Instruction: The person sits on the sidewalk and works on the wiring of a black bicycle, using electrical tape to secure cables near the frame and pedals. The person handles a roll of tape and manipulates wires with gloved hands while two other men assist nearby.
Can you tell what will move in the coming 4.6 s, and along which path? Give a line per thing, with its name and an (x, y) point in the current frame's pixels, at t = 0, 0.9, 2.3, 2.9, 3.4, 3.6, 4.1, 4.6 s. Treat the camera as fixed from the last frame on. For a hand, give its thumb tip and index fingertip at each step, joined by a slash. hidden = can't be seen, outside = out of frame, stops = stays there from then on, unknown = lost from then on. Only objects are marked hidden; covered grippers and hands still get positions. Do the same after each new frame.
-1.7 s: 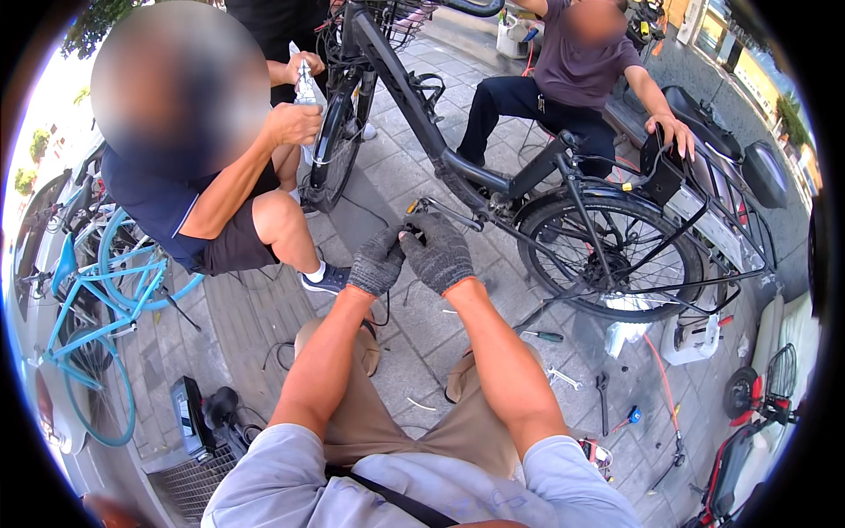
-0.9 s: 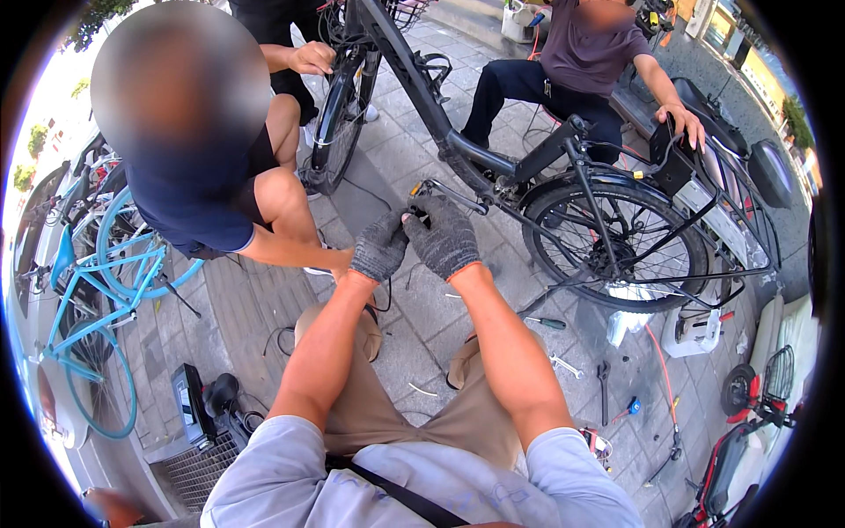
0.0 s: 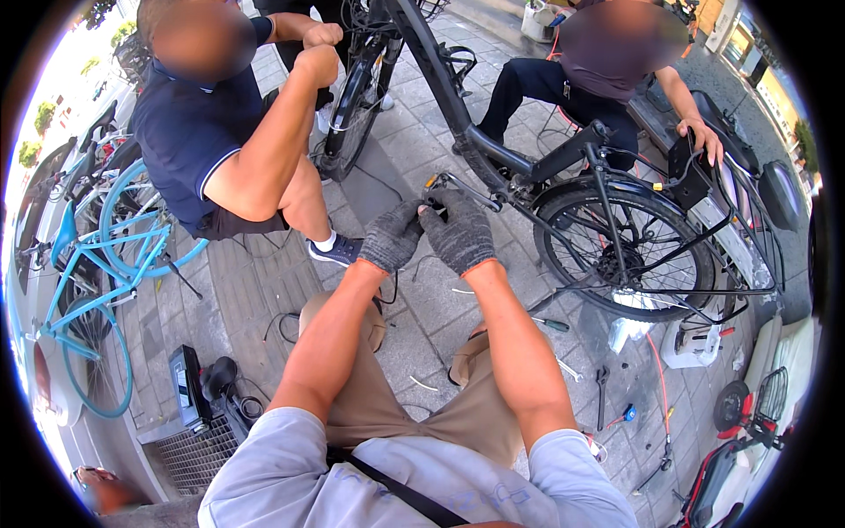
left hand: (422, 221)/(425, 206) (422, 221)/(423, 206) (413, 219)/(417, 205) (409, 205)/(410, 188) (410, 211)/(411, 196) stops
right hand: (425, 210)/(431, 200) (423, 210)/(429, 200) (415, 205)/(425, 198) (405, 195)/(411, 180) (404, 198)/(411, 186) (406, 199)/(413, 189) stops

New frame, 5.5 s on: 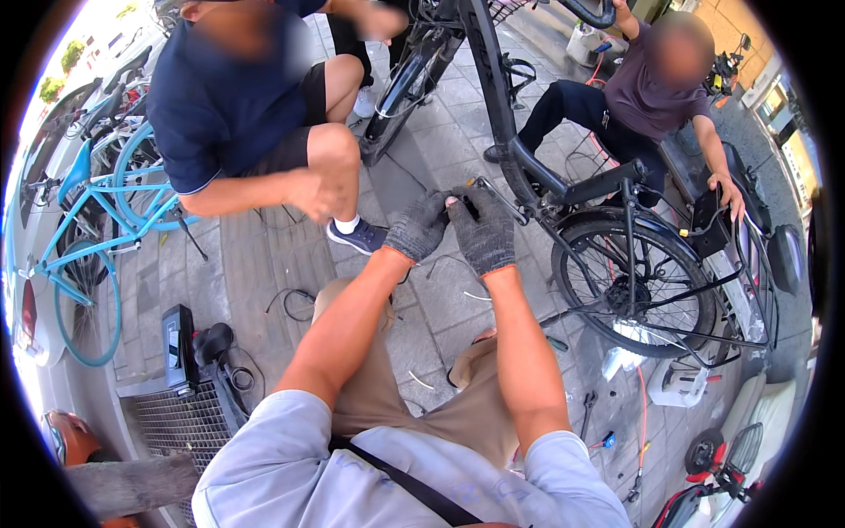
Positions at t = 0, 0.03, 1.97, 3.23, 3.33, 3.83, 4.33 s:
left hand: (445, 213)/(451, 197) (445, 213)/(452, 197) (361, 112)/(358, 103) (449, 162)/(456, 162) (449, 160)/(457, 161) (542, 227)/(540, 215) (548, 266)/(546, 256)
right hand: (452, 202)/(457, 194) (452, 203)/(457, 194) (550, 263)/(548, 253) (512, 476)/(514, 474) (529, 479)/(533, 477) (549, 463)/(559, 464) (530, 490)/(530, 492)

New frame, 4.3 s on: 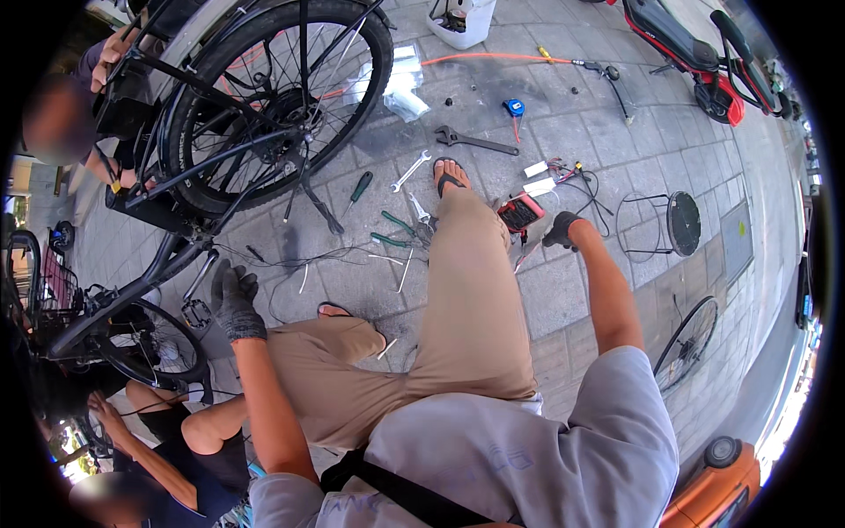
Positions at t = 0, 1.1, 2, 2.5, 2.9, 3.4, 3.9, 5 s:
black electrical tape roll: hidden (466, 20) (373, 129) (267, 400) (278, 419) (280, 384) (274, 376) (268, 377)
left hand: (228, 270)/(225, 262) (332, 235)/(329, 231) (357, 243)/(334, 211) (272, 409)/(236, 362) (288, 424)/(247, 385) (290, 386)/(240, 356) (276, 385)/(245, 341) (270, 387)/(237, 344)
right hand: (553, 242)/(558, 238) (446, 28)/(455, 23) (390, 168)/(381, 141) (273, 412)/(228, 370) (295, 427)/(243, 394) (305, 385)/(266, 362) (307, 377)/(262, 336) (294, 386)/(264, 331)

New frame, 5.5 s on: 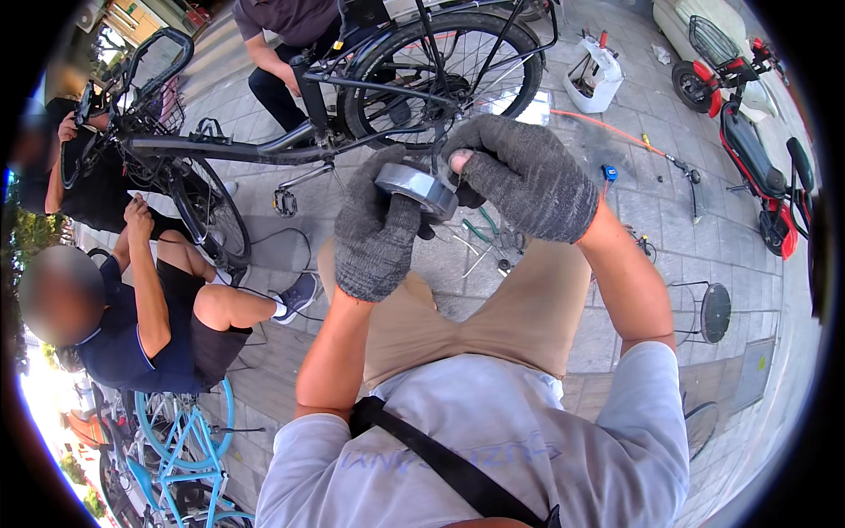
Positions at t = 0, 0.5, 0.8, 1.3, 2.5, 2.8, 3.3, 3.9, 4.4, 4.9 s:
black electrical tape roll: (416, 191) (389, 204) (382, 197) (406, 176) (397, 168) (395, 170) (410, 171) (329, 220) (267, 240) (271, 211)
clear plastic tape wrapper: hidden hidden hidden hidden hidden hidden hidden (358, 208) (278, 215) hidden
left hand: (412, 190)/(399, 153) (421, 216)/(375, 165) (414, 204)/(365, 161) (409, 185)/(379, 155) (396, 175)/(373, 143) (397, 178)/(371, 148) (394, 179)/(407, 149) (315, 223)/(322, 190) (276, 229)/(249, 203) (268, 212)/(263, 200)
right hand: (463, 161)/(454, 152) (468, 194)/(457, 159) (425, 243)/(421, 183) (443, 176)/(443, 151) (446, 177)/(441, 155) (444, 165)/(446, 155) (466, 163)/(466, 194) (358, 210)/(355, 207) (276, 231)/(283, 231) (280, 221)/(290, 226)

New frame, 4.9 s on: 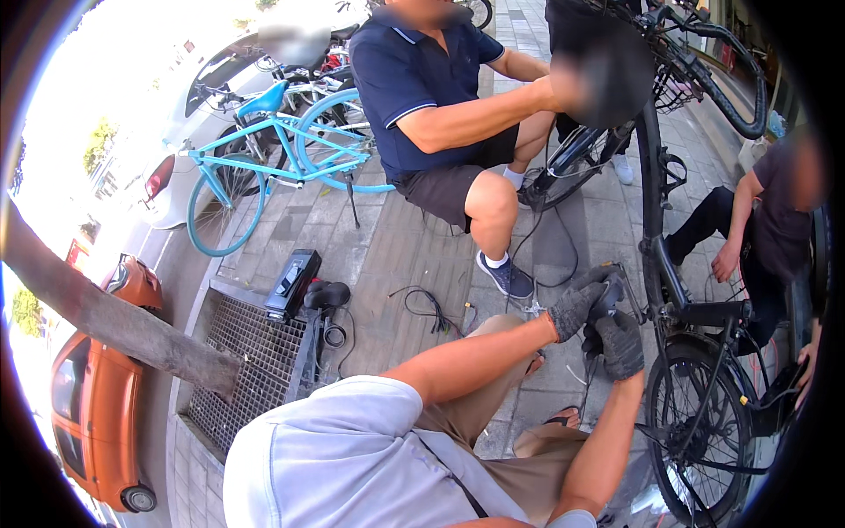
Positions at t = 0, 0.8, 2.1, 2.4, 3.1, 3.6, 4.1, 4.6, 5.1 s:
black electrical tape roll: (609, 293) (609, 285) (588, 254) (589, 244) (597, 261) (607, 263) (604, 270) (592, 258) (606, 274)
round red and white tape label: hidden (594, 290) (581, 273) (586, 261) (587, 263) (603, 265) (636, 273) (580, 352) (493, 429)
clear plastic tape wrapper: hidden hidden hidden (588, 274) (598, 294) (605, 276) (615, 293) (623, 309) hidden
left hand: (606, 286)/(617, 270) (597, 268)/(607, 273) (587, 259)/(586, 245) (576, 234)/(594, 234) (577, 245)/(600, 247) (599, 266)/(605, 261) (588, 255)/(595, 261) (573, 249)/(582, 250) (600, 278)/(602, 264)
right hand: (598, 315)/(592, 324) (610, 300)/(603, 315) (606, 120)/(596, 103) (618, 243)/(618, 233) (610, 272)/(609, 259) (615, 283)/(624, 267) (637, 278)/(637, 284) (641, 304)/(654, 284) (633, 284)/(639, 280)

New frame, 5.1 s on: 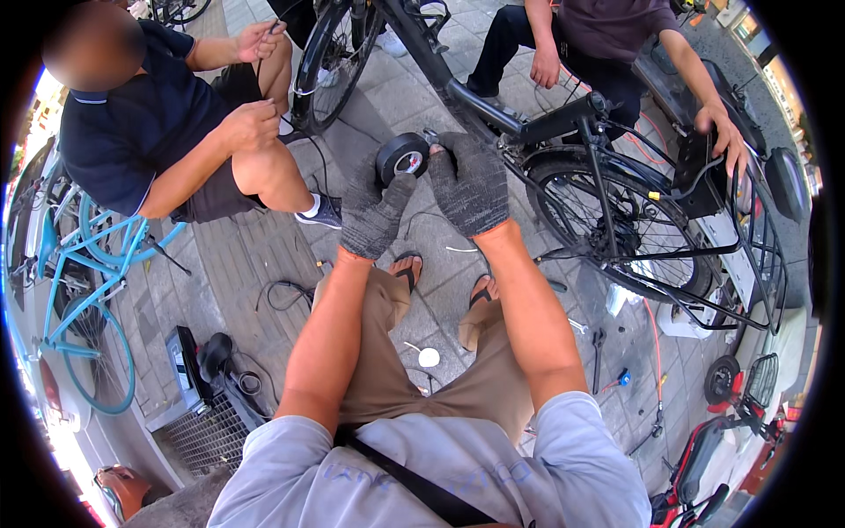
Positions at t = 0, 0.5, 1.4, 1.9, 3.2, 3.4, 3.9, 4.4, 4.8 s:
black electrical tape roll: (403, 160) (392, 156) (384, 154) (358, 179) (416, 178) (417, 180) (418, 181) stops
left hand: (398, 169)/(394, 152) (382, 163)/(391, 145) (367, 162)/(363, 137) (365, 158)/(367, 147) (408, 182)/(403, 151) stops
right hand: (440, 150)/(444, 142) (436, 187)/(445, 179) (477, 171)/(496, 169) (462, 188)/(466, 181) (432, 203)/(426, 186) (430, 199)/(423, 193) (436, 206)/(424, 194) (433, 204)/(425, 199) (436, 202)/(428, 201)

